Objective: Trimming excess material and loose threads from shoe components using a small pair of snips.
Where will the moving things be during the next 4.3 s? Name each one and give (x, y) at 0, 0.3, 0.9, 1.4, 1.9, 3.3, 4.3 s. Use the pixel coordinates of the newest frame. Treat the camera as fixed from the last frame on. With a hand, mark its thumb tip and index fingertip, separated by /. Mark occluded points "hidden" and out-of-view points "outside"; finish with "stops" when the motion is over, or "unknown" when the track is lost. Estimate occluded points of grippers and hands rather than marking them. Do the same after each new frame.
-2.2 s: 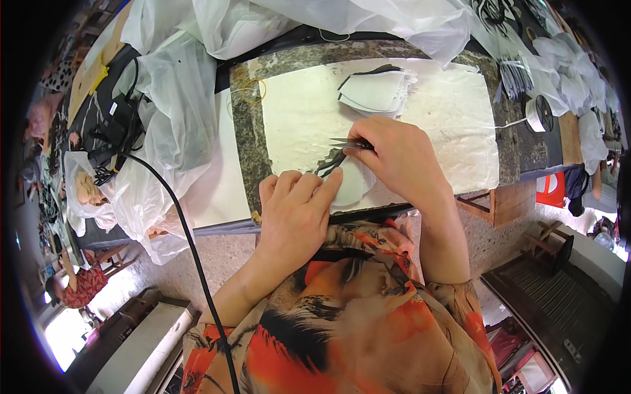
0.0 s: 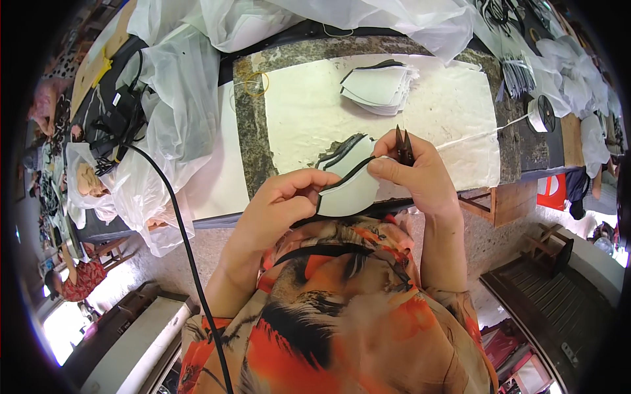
small black thread snips: (404, 149) (401, 153) (387, 165) (374, 171) (368, 161) (429, 85) (396, 167)
grey shoe panel with black edge: (348, 192) (350, 196) (343, 211) (326, 209) (337, 208) (376, 82) (376, 82)
grey shoe panel with black edge: (350, 159) (350, 159) (350, 159) (350, 159) (350, 159) (350, 159) (353, 175)
thin white tape strip: (473, 136) (472, 138) (472, 146) (463, 135) (466, 140) (496, 116) (472, 135)
left hand: (315, 206)/(337, 187) (330, 196)/(341, 189) (354, 189)/(349, 193) (340, 182)/(348, 174) (347, 180)/(354, 168) (332, 177)/(332, 143) (342, 193)/(338, 152)
right hand: (369, 166)/(375, 160) (365, 174)/(371, 167) (365, 178)/(360, 164) (378, 175)/(367, 156) (382, 154)/(368, 181) (410, 76)/(417, 72) (375, 165)/(380, 158)

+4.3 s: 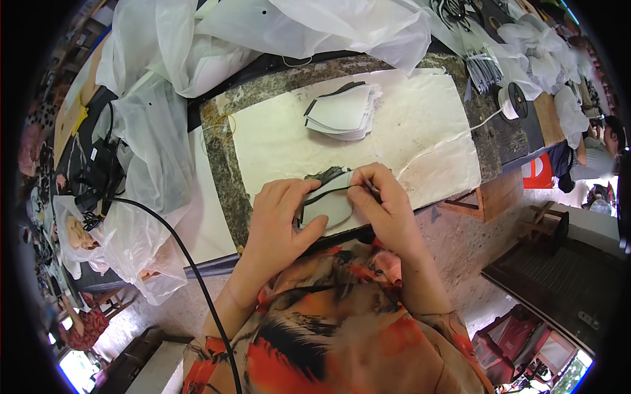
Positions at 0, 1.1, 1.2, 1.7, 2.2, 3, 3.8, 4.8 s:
small black thread snips: (372, 189) hidden hidden hidden (325, 269) (318, 286) (358, 261) (366, 258)
thin white tape strip: (444, 143) (431, 174) (430, 174) (419, 173) (422, 170) (426, 180) (416, 175) (426, 176)
left hand: (323, 223)/(313, 184) (324, 236)/(329, 227) (322, 234)/(328, 224) (311, 240)/(310, 237) (302, 228)/(309, 213) (289, 236)/(299, 216) (303, 256)/(311, 246) (311, 266)/(304, 256)
right hand: (350, 192)/(354, 184) (337, 263)/(333, 253) (337, 263)/(333, 254) (325, 275)/(317, 265) (331, 262)/(317, 252) (322, 287)/(307, 270) (340, 280)/(333, 282) (332, 271)/(330, 252)

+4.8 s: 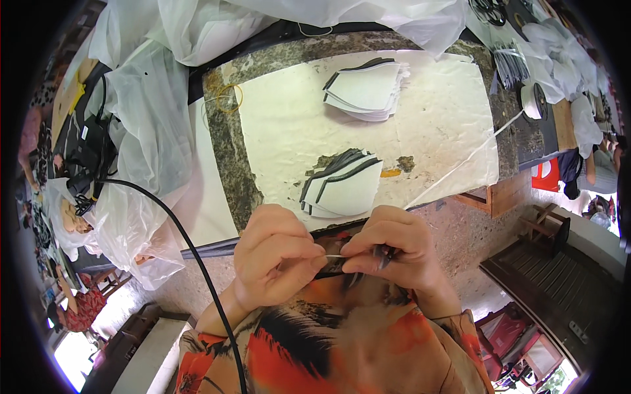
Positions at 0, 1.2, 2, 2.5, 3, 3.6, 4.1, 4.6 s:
small black thread snips: (384, 255) (375, 180) (382, 171) (390, 152) (397, 147) (399, 152) (409, 157) (408, 158)
grey shoe panel with black edge: (350, 189) (337, 196) (350, 196) (358, 189) (361, 185) (361, 188) (363, 200) (352, 212)
thin white tape strip: (454, 171) (450, 149) (454, 147) (460, 142) (464, 141) (462, 138) (472, 136) (469, 139)
left hand: (323, 261)/(316, 251) (329, 220)/(334, 203) (331, 213)/(337, 195) (332, 210)/(344, 183) (331, 213)/(355, 179) (329, 211)/(349, 179) (346, 196)/(345, 170) (324, 208)/(337, 185)
right hand: (345, 266)/(346, 247) (357, 182)/(364, 176) (365, 178)/(369, 176) (380, 162)/(384, 161) (384, 156)/(388, 159) (381, 159)/(379, 162) (377, 181)/(379, 176) (374, 183)/(379, 180)

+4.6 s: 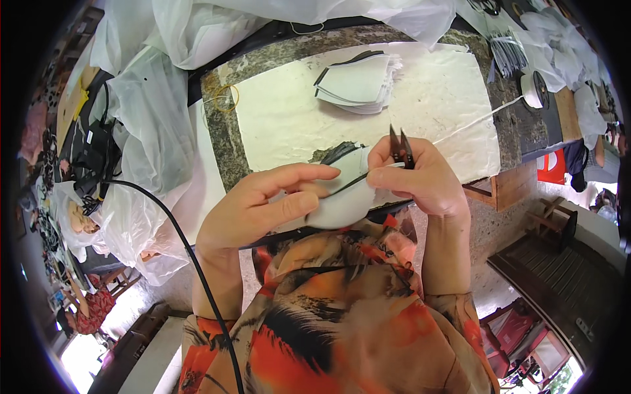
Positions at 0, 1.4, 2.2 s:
small black thread snips: (401, 149) (366, 157) (389, 147)
thin white tape strip: (463, 128) (464, 117) (475, 104)
left hand: (318, 200)/(332, 178) (349, 170)/(357, 165) (359, 176)/(350, 125)
right hand: (368, 175)/(373, 172) (373, 154)/(367, 170) (363, 157)/(365, 165)

